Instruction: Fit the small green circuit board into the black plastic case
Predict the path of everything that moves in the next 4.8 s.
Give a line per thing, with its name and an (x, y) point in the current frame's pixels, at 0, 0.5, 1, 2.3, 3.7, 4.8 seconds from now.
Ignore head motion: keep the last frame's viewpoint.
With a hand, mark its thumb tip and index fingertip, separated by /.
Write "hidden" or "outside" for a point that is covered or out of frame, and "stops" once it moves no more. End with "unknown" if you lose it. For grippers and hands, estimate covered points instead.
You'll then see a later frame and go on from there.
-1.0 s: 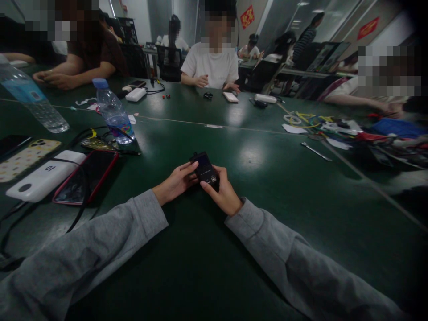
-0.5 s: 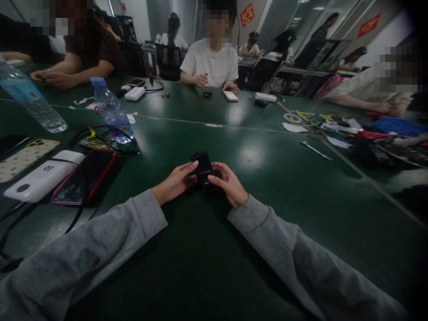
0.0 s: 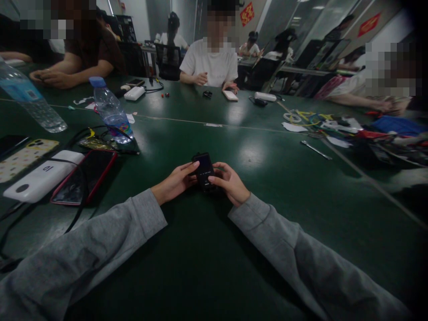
black plastic case: (205, 170) (205, 171) (205, 171) (203, 177) (216, 182) (211, 154)
small green circuit board: hidden hidden hidden hidden (188, 197) (189, 156)
left hand: (198, 163)/(203, 164) (199, 164)/(204, 164) (202, 175)/(205, 163) (189, 165)/(197, 171) (169, 182)/(185, 190) (171, 145)/(187, 149)
right hand: (209, 179)/(214, 166) (209, 179)/(216, 168) (209, 180)/(216, 169) (197, 190)/(209, 168) (216, 191)/(225, 175) (213, 161)/(218, 147)

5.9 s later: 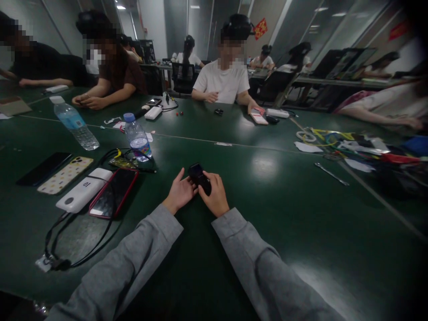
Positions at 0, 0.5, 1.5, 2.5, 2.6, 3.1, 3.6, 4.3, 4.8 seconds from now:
black plastic case: (199, 178) (202, 176) (205, 180) (210, 186) (210, 186) (209, 183) (195, 186) (193, 179) (193, 180)
left hand: (185, 170)/(195, 174) (194, 173)/(199, 174) (207, 186)/(204, 174) (209, 192)/(209, 178) (209, 191)/(209, 178) (201, 176)/(207, 179) (178, 169)/(200, 169) (195, 166)/(200, 158) (191, 165)/(201, 157)
right hand: (202, 185)/(204, 171) (209, 178)/(211, 174) (210, 181)/(215, 176) (214, 189)/(219, 184) (214, 188)/(219, 184) (214, 184)/(219, 180) (199, 185)/(198, 179) (198, 177)/(196, 174) (200, 177)/(197, 173)

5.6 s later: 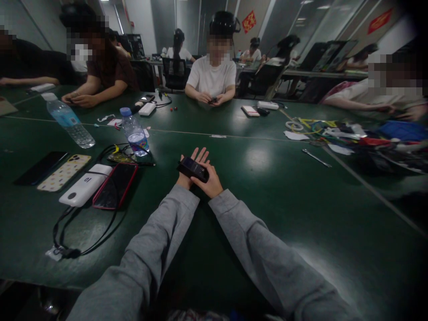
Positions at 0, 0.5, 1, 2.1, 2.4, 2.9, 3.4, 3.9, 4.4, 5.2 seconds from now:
black plastic case: (194, 169) (218, 154) (231, 163) (231, 163) (230, 163) (230, 163) (229, 162) (201, 164) (193, 169) (192, 169)
right hand: (191, 178)/(197, 165) (216, 161)/(224, 153) (228, 166)/(239, 160) (228, 166)/(237, 159) (228, 166)/(237, 159) (228, 167)/(237, 160) (228, 164)/(235, 159) (202, 168)/(209, 160) (192, 177)/(198, 164) (192, 178)/(198, 163)

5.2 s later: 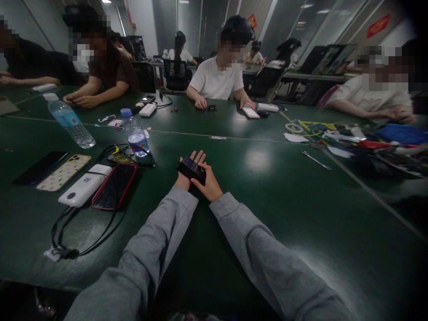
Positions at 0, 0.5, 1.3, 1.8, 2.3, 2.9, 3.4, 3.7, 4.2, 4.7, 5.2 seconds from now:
black plastic case: (192, 170) (192, 171) (192, 170) (193, 171) (232, 156) (228, 166) stops
left hand: (183, 157)/(195, 150) (183, 157)/(196, 150) (186, 157)/(196, 150) (185, 157)/(195, 150) (185, 158)/(194, 150) (186, 157)/(194, 150) (186, 157)/(194, 150) (184, 155)/(192, 153) (187, 154)/(187, 163) stops
right hand: (191, 180)/(197, 164) (191, 181)/(197, 164) (191, 181)/(197, 165) (193, 179)/(198, 164) (230, 163)/(241, 152) (229, 170)/(236, 161) (230, 168)/(238, 160) (232, 168)/(238, 160) (232, 168)/(237, 161) (229, 169)/(236, 162) (229, 171)/(234, 161)

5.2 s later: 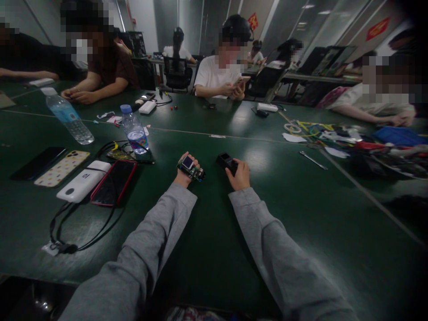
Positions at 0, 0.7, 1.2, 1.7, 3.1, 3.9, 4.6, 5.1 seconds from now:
black plastic case: (227, 164) (227, 164) (225, 160) (192, 165) (192, 172) (191, 171) stops
left hand: (189, 152)/(186, 162) (184, 152)/(192, 149) (184, 152)/(195, 146) (185, 155)/(192, 146) (185, 151)/(190, 156) (181, 155)/(188, 158) (182, 156)/(189, 158) (184, 158)/(192, 157)
right hand: (228, 169)/(233, 160) (228, 169)/(233, 160) (226, 164)/(232, 156) (193, 172)/(195, 159) (195, 178)/(199, 166) (193, 179)/(198, 167) (197, 180)/(194, 164) (196, 178)/(196, 163)

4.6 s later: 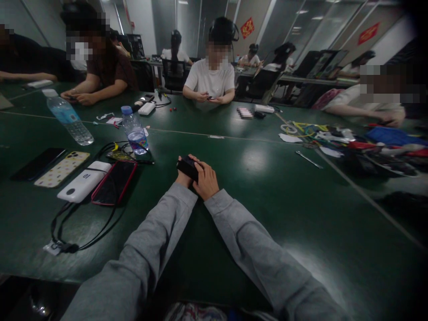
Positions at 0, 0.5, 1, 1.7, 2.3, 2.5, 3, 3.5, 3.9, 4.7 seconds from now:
black plastic case: (190, 170) (191, 167) (202, 164) (201, 168) (203, 166) (204, 166) (206, 165) (205, 167) (205, 167) (224, 161)
left hand: (181, 157)/(188, 158) (184, 158)/(191, 157) (191, 160)/(203, 164) (191, 158)/(199, 164) (200, 161)/(202, 162) (202, 162)/(202, 160) (203, 162)/(202, 160) (206, 165)/(201, 160) (196, 159)/(202, 162) (191, 158)/(201, 160)
right hand: (197, 179)/(194, 163) (196, 178)/(196, 163) (209, 173)/(207, 160) (202, 177)/(204, 164) (204, 175)/(208, 160) (204, 176)/(209, 160) (207, 174)/(210, 158) (203, 175)/(209, 162) (203, 175)/(208, 162) (219, 168)/(230, 155)

